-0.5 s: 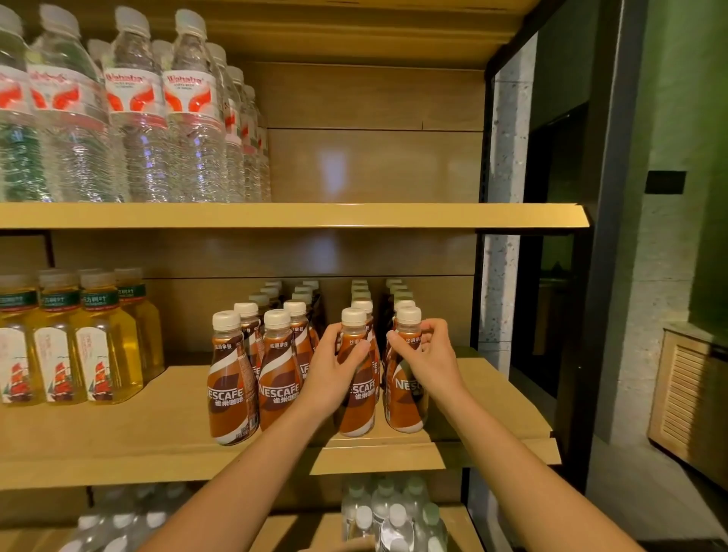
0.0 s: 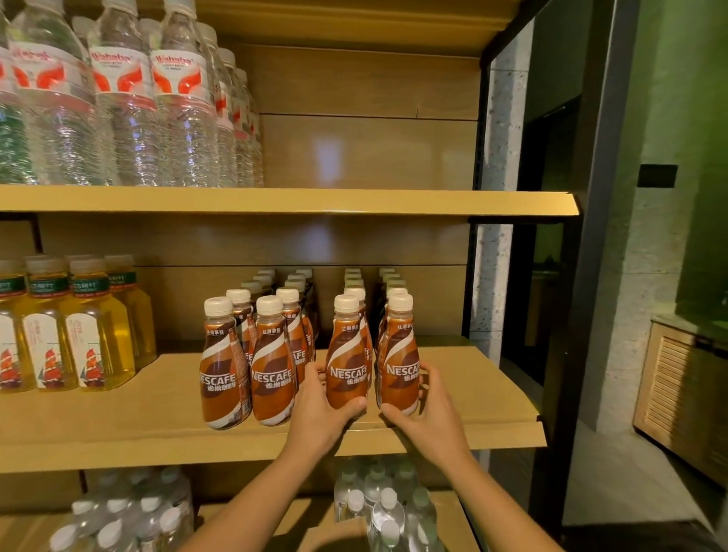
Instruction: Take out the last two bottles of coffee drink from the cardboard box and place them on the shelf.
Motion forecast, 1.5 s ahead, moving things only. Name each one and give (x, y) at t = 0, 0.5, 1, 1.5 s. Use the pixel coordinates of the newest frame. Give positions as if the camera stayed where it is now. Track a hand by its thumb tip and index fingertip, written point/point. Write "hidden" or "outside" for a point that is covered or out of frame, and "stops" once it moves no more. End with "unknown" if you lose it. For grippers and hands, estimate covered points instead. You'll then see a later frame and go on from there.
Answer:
left hand: (370, 399)/(336, 363) (371, 396)/(346, 356) (374, 400)/(333, 345) (325, 416)/(285, 336)
right hand: (378, 404)/(408, 361) (381, 399)/(411, 364) (389, 383)/(424, 353) (364, 376)/(395, 328)

